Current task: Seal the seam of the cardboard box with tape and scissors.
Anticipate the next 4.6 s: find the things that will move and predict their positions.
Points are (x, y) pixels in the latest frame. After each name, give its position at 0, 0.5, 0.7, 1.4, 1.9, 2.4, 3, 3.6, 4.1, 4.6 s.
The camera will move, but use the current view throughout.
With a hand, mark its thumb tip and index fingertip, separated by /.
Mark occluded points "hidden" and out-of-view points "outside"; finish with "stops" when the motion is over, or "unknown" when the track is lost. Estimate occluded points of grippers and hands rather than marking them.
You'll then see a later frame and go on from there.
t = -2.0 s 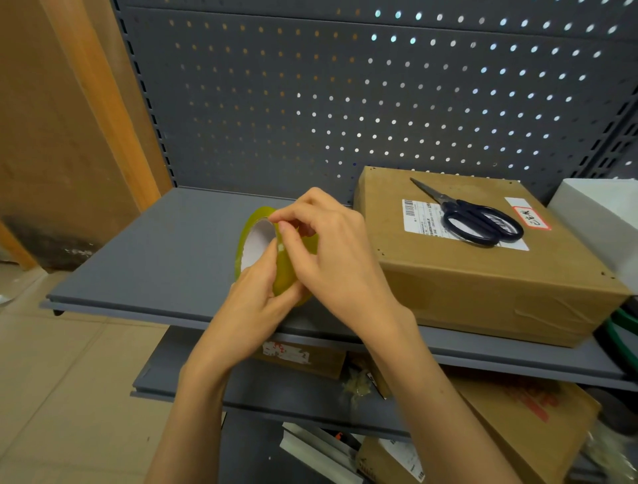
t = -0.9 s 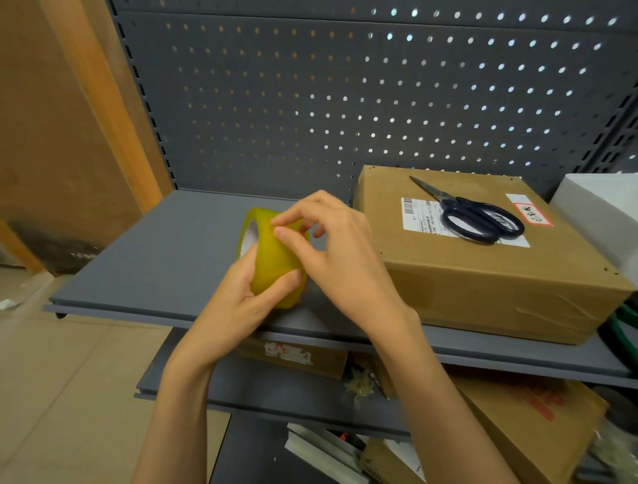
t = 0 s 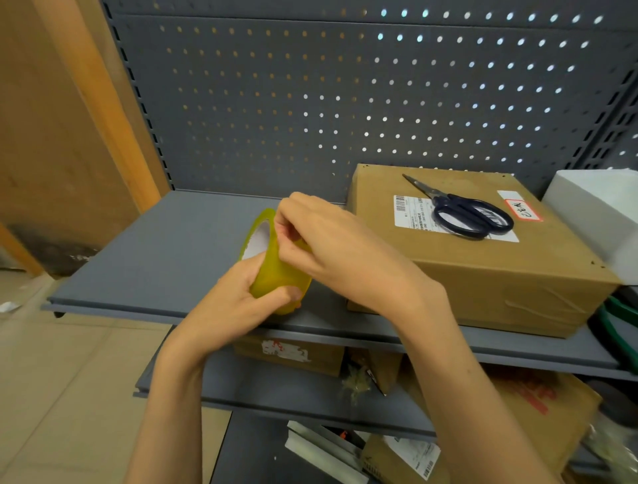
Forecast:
left hand: (300, 289)/(303, 280) (307, 287)/(304, 282) (304, 274)/(307, 271) (306, 277)/(311, 274) (304, 276)/(307, 272) (276, 236)/(303, 262) (266, 230)/(298, 257) (268, 230)/(290, 256) (274, 231)/(298, 261) (277, 234)/(304, 256)
right hand: (274, 226)/(279, 234) (287, 235)/(291, 242) (281, 247)/(283, 250) (283, 244)/(294, 242) (276, 241)/(291, 231) (284, 239)/(295, 236) (279, 238)/(284, 242) (278, 235)/(283, 236) (281, 239)/(286, 239) (283, 242)/(286, 234)

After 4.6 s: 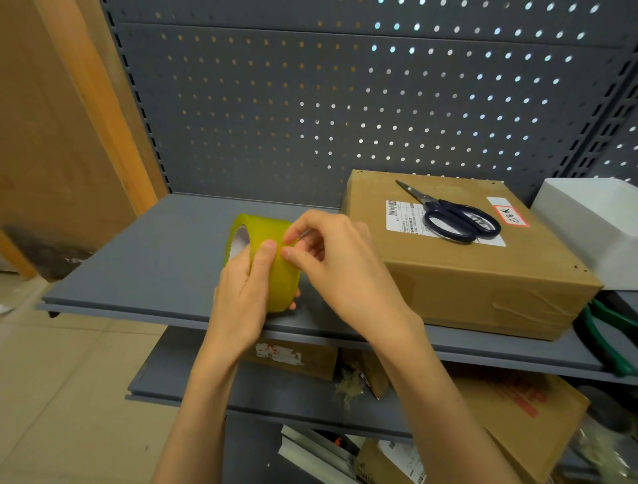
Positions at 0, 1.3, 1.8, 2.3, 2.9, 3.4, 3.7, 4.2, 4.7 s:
yellow tape roll: (263, 261) (267, 260) (262, 246) (265, 247) (253, 240) (256, 245) (252, 249) (294, 292) (325, 331)
left hand: (271, 236)/(298, 258) (294, 268)/(300, 248) (303, 253)/(306, 234) (312, 267)/(287, 217) (290, 243)/(291, 232) (306, 254)/(289, 220) (304, 259)/(282, 226) (333, 264)/(312, 269) (352, 287)/(351, 291)
right hand: (277, 244)/(280, 236) (284, 247)/(299, 251) (279, 221)/(289, 230) (271, 230)/(285, 220) (271, 226)/(263, 223) (268, 223)/(284, 185) (273, 206)/(291, 192) (306, 196)/(316, 199) (351, 197)/(371, 198)

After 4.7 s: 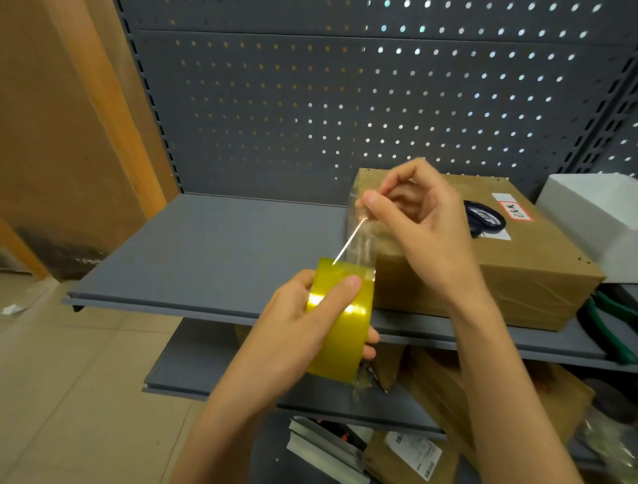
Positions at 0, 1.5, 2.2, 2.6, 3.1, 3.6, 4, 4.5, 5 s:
yellow tape roll: (340, 319) (374, 334) (372, 333) (383, 337) (385, 358) (385, 380) (383, 379) (383, 384) (383, 385)
dark blue-handled scissors: (478, 217) (478, 217) (478, 217) (478, 217) (478, 217) (478, 217) (478, 217) (456, 207) (453, 208)
left hand: (365, 277)/(363, 283) (386, 290)/(395, 286) (385, 279)/(390, 286) (390, 282)/(399, 310) (394, 294)/(401, 320) (392, 307)/(392, 326) (393, 310)/(374, 289) (391, 313)/(379, 311) (389, 317)/(383, 302)
right hand: (362, 194)/(382, 195) (381, 217)/(402, 206) (372, 241)/(360, 210) (375, 238)/(363, 209) (365, 240)/(362, 210) (360, 242)/(362, 207) (366, 236)/(361, 209) (442, 208)/(456, 215) (462, 220)/(468, 215)

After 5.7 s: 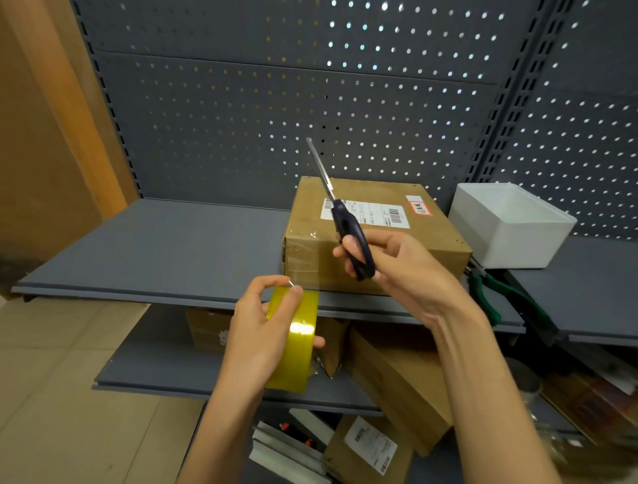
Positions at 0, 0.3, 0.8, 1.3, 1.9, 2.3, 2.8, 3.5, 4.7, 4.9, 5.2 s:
yellow tape roll: (293, 338) (291, 340) (294, 340) (293, 340) (293, 339) (292, 339) (291, 342) (254, 332) (229, 245) stops
dark blue-handled scissors: (343, 217) (376, 252) (386, 305) (357, 289) (358, 287) (357, 287) (354, 300) (352, 246) (501, 267) (495, 280) (490, 282)
left hand: (301, 282)/(298, 274) (300, 280)/(296, 273) (304, 283)/(298, 272) (303, 284)/(297, 273) (302, 282)/(296, 271) (302, 282)/(296, 272) (301, 285)/(295, 275) (262, 275)/(259, 265) (262, 244)/(249, 229) (266, 247)/(249, 233) (260, 239)/(248, 231)
right hand: (343, 246)/(331, 244) (366, 279)/(373, 267) (382, 329)/(390, 316) (349, 301)/(365, 304) (348, 297)/(368, 308) (349, 299)/(371, 309) (341, 313)/(368, 316) (336, 257)/(355, 266) (509, 280)/(517, 288) (499, 288)/(511, 297) (496, 291)/(509, 293)

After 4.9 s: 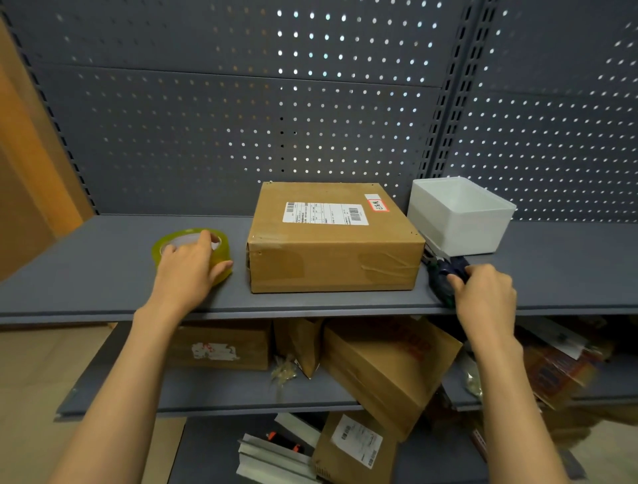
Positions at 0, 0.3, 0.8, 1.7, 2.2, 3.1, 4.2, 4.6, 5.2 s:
dark blue-handled scissors: (449, 266) (445, 269) (453, 286) stops
left hand: (231, 254)/(212, 242) (224, 246)/(211, 239) (248, 239)/(258, 216) (253, 249)/(261, 252) (263, 238)/(272, 219) (265, 258)/(270, 217) (256, 243)/(248, 221) (258, 227)/(250, 218) (254, 230)/(243, 216)
right hand: (453, 274)/(464, 281) (451, 277)/(462, 278) (382, 228)/(379, 214) (284, 240)/(276, 254) (270, 231)/(262, 226) (267, 256)/(273, 230) (309, 229)/(307, 215) (417, 225)/(425, 217) (414, 229)/(403, 229)

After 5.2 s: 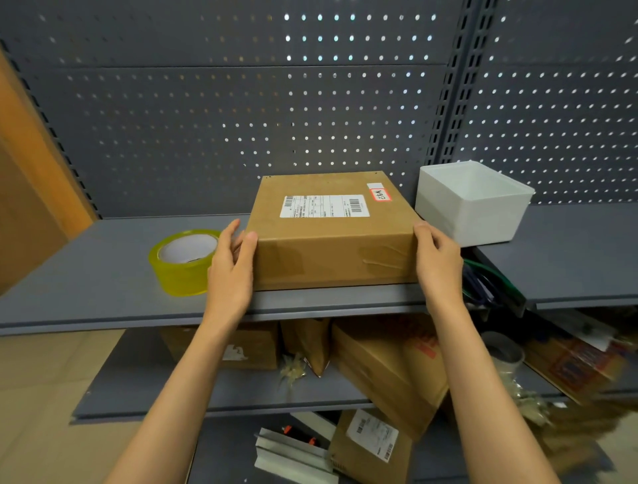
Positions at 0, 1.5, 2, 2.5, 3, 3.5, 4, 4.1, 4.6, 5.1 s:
yellow tape roll: (187, 261) (187, 261) (187, 261) (187, 261) (187, 261) (187, 261) (187, 261) (189, 260) (150, 219) (195, 275)
cardboard box with white and red-bordered labels: (333, 230) (329, 140) (328, 215) (324, 231) (320, 230) (322, 233) stops
left hand: (250, 229)/(240, 215) (268, 206)/(239, 175) (248, 221)/(265, 216) (245, 228)/(267, 227) (242, 224)/(263, 224) (250, 251)/(258, 235) (215, 255)/(201, 227) (227, 265)/(209, 235) (161, 199)/(155, 205) (219, 275)/(213, 260)
right hand: (422, 221)/(409, 220) (393, 170)/(454, 179) (410, 204)/(433, 219) (394, 222)/(422, 239) (386, 226)/(420, 233) (387, 227)/(417, 231) (391, 219)/(416, 205) (380, 217)/(394, 202) (257, 187)/(253, 162) (224, 232)/(215, 212)

